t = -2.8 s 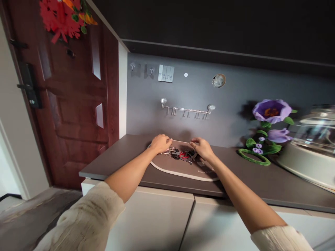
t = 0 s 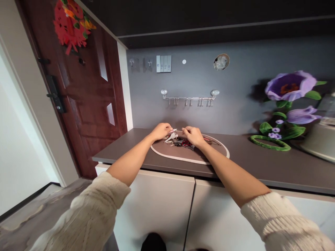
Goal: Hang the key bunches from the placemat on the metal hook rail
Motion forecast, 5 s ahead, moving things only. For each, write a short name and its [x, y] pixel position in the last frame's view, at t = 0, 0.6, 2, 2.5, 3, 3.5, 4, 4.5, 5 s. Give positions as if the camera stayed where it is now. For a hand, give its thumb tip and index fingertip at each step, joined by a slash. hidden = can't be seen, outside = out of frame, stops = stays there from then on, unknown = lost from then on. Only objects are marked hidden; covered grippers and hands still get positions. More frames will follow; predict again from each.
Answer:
key bunch with pink loop strap: [172, 134] [174, 129] [180, 137] [176, 132] [175, 128] [169, 113] [166, 111] [168, 114] [167, 114]
left hand: [172, 129]/[171, 132] [175, 125]/[174, 128] [179, 127]/[179, 128] [177, 124]/[176, 125] [174, 119]/[174, 121] [157, 114]/[160, 120] [157, 116]/[161, 120] [161, 118]/[163, 121] [170, 128]/[172, 128]
right hand: [183, 129]/[183, 135] [178, 131]/[179, 130] [181, 125]/[179, 125] [180, 124]/[179, 125] [178, 119]/[179, 121] [174, 106]/[174, 106] [171, 105]/[170, 105] [172, 110]/[171, 109] [178, 117]/[178, 115]

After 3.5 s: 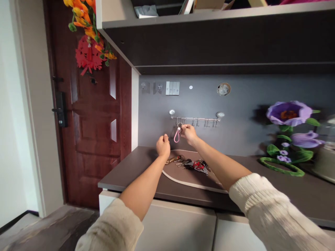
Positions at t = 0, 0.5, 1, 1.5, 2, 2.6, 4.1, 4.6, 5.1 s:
key bunch with golden-brown strap: [173, 160] [173, 160] [173, 160] [173, 160] [173, 160] [179, 158] [184, 158] [187, 152] [184, 140]
left hand: [166, 135]/[169, 140] [166, 136]/[169, 140] [169, 138]/[171, 141] [178, 149]/[180, 149] [181, 156]/[182, 157] [179, 149]/[179, 151] [187, 145]/[185, 145] [177, 139]/[178, 143] [171, 138]/[174, 143]
right hand: [182, 126]/[182, 127] [177, 125]/[177, 125] [179, 129]/[178, 129] [186, 138]/[186, 136] [196, 150]/[192, 148] [192, 153]/[189, 150] [190, 146]/[190, 147] [193, 142]/[192, 143] [189, 130]/[190, 132]

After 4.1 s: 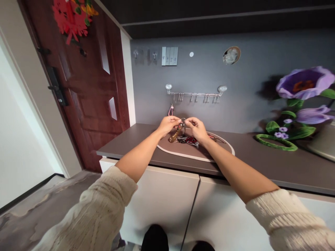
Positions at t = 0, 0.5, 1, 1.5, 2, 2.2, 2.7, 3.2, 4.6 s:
key bunch with golden-brown strap: [177, 132] [182, 127] [181, 116] [176, 110] [176, 108] [175, 108] [176, 111] hidden [176, 112]
left hand: [182, 120]/[181, 121] [173, 115]/[174, 118] [167, 114]/[170, 119] [166, 113]/[169, 119] [166, 113]/[169, 118] [166, 113]/[169, 118] [167, 113]/[169, 118] [167, 113]/[170, 119] [181, 133]/[184, 135]
right hand: [185, 121]/[186, 122] [188, 116]/[188, 118] [186, 105]/[187, 107] [180, 103]/[180, 102] [180, 102]/[180, 101] [180, 101]/[179, 100] [180, 104]/[179, 103] unknown

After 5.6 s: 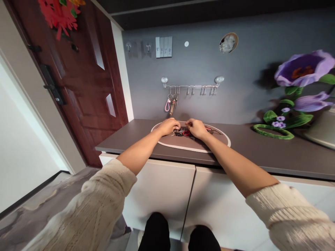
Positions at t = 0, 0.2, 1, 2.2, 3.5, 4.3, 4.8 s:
black-headed key bunch: [177, 132] [176, 131] [180, 124] [182, 124] [178, 99] [176, 97] [176, 97]
left hand: [178, 128]/[180, 129] [178, 125]/[179, 127] [179, 119]/[180, 120] [182, 119]/[182, 120] [172, 115]/[174, 116] stops
right hand: [188, 125]/[185, 124] [188, 125]/[185, 125] [182, 123]/[181, 122] [183, 121]/[184, 122] [181, 97]/[181, 98] [179, 95]/[178, 93] [180, 96]/[178, 94]

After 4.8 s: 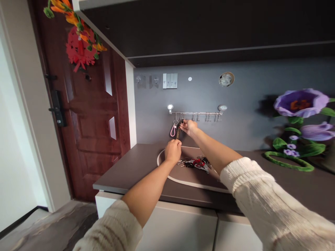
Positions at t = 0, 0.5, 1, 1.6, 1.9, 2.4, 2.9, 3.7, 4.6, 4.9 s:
small dark key bunch: hidden hidden [188, 164] [188, 164] [188, 164] [187, 162] [188, 159] [190, 157] [196, 154] [198, 152]
left hand: [179, 143]/[181, 144] [180, 143]/[181, 144] [183, 146]/[185, 147] [191, 160]/[191, 161] [190, 163]/[191, 164] [189, 158]/[189, 161] [188, 152]/[187, 154] [190, 151]/[189, 151] [187, 149]/[186, 152] [187, 149]/[186, 152]
right hand: [184, 122]/[183, 121] [185, 125]/[185, 124] [192, 137]/[192, 137] [199, 155]/[196, 154] [198, 155]/[195, 154] [196, 155]/[193, 155] [192, 156]/[189, 154] [192, 154]/[192, 154] [197, 149]/[198, 151] [199, 145]/[200, 147]

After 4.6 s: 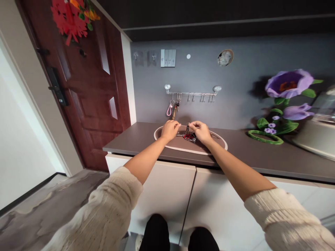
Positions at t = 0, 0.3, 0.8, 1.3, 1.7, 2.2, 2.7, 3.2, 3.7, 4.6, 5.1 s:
small dark key bunch: [187, 129] [189, 127] [187, 111] [182, 104] stops
right hand: [189, 124]/[190, 126] [191, 120]/[191, 124] [188, 106]/[189, 110] [183, 99]/[184, 101] [182, 99]/[182, 100] [183, 101]/[182, 103] [185, 103]/[184, 104] [188, 117]/[186, 118] [187, 130]/[185, 130] [187, 131]/[184, 132] [183, 131]/[182, 131]

